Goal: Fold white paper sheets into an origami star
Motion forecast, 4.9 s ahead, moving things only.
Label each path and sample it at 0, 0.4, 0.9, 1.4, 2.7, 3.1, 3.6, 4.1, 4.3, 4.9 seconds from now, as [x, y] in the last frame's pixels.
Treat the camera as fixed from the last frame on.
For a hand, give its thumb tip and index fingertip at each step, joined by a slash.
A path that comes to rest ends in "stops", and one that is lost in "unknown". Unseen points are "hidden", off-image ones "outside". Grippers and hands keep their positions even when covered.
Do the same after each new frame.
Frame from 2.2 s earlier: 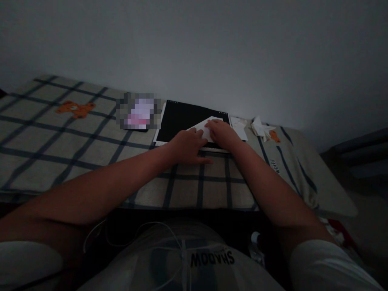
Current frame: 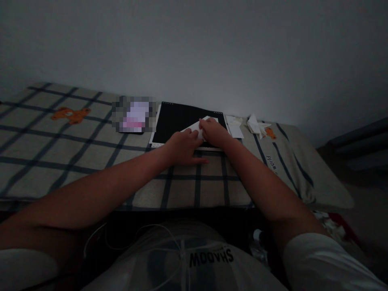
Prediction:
left hand: [209, 162]/[204, 141] [208, 163]/[203, 142] [208, 162]/[204, 140] [208, 163]/[204, 141] [208, 162]/[204, 141] [208, 163]/[204, 141] [208, 162]/[204, 142] [198, 139]/[200, 134] [191, 130]/[195, 127] [186, 135]/[190, 132]
right hand: [205, 131]/[198, 127] [205, 129]/[202, 125] [202, 133]/[194, 129] [204, 131]/[198, 121] [202, 131]/[194, 125] [203, 130]/[198, 122] [206, 137]/[202, 135] [208, 140]/[202, 136] stops

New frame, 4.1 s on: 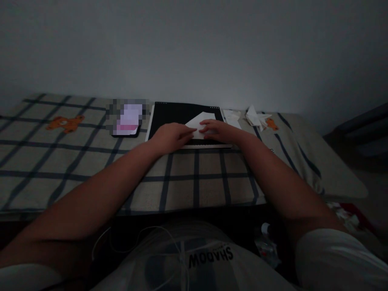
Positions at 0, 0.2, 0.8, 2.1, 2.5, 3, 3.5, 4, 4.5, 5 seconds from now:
left hand: [193, 137]/[195, 131] [185, 128]/[190, 125] [181, 133]/[185, 130] [185, 131]/[194, 127] [185, 131]/[194, 128] [184, 130]/[192, 126] [183, 131]/[189, 127] [182, 136]/[182, 133] [189, 139]/[177, 141] [188, 141]/[178, 147]

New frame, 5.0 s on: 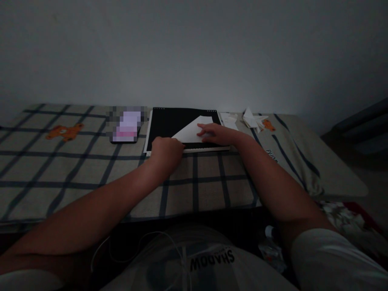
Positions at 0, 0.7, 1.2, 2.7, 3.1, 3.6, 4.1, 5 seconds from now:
folded white paper sheet: [193, 131] [195, 132] [194, 135] [191, 140] [191, 140] [191, 140] [188, 135] [194, 132]
left hand: [186, 145]/[176, 152] [196, 148]/[193, 132] [194, 141]/[190, 134] [187, 140]/[189, 130] [187, 140]/[189, 130] [187, 140]/[189, 131] [181, 128]/[186, 126] [189, 145]/[192, 136]
right hand: [204, 141]/[197, 136] [204, 141]/[197, 135] [202, 134]/[194, 129] [213, 133]/[207, 136] [216, 132]/[211, 136] [205, 139]/[199, 134] [202, 142]/[200, 145] [206, 131]/[210, 133]

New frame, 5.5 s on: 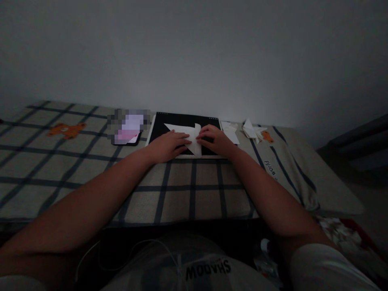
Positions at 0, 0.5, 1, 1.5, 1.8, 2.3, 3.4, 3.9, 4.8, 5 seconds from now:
folded white paper sheet: [190, 137] [188, 137] [189, 135] [192, 137] [192, 137] [195, 138] [191, 139] [192, 139] [195, 143] [195, 144]
right hand: [198, 141]/[197, 141] [193, 147]/[189, 142] [198, 144]/[193, 142] [198, 144]/[192, 144] [200, 141]/[196, 140] [198, 141]/[196, 139] [197, 147]/[193, 146] [195, 146]/[191, 140] [197, 145]/[193, 142] [197, 144]/[193, 136]

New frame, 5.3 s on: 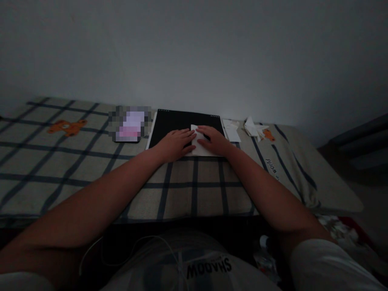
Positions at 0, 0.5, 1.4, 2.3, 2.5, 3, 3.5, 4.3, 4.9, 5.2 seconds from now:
left hand: [195, 147]/[197, 135] [195, 146]/[199, 136] [195, 147]/[198, 136] [194, 146]/[196, 134] [194, 146]/[196, 134] [195, 148]/[195, 136] [193, 145]/[195, 134] [194, 135]/[193, 132] [194, 151]/[195, 132] [192, 157]/[195, 131]

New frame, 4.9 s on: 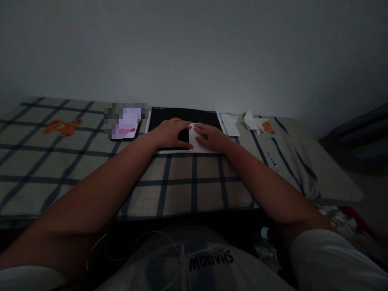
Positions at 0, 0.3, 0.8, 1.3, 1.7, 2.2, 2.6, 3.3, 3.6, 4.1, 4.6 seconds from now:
left hand: [192, 147]/[193, 128] [190, 153]/[193, 127] [191, 139]/[192, 129] [191, 137]/[192, 129] [192, 138]/[194, 130] [189, 138]/[190, 130] [187, 135]/[188, 127] [190, 139]/[192, 127] stops
right hand: [197, 139]/[190, 129] [197, 139]/[191, 129] [197, 139]/[191, 128] [195, 138]/[192, 130] [196, 138]/[192, 132] [198, 136]/[197, 135] [200, 137]/[198, 138] [201, 138]/[200, 141] stops

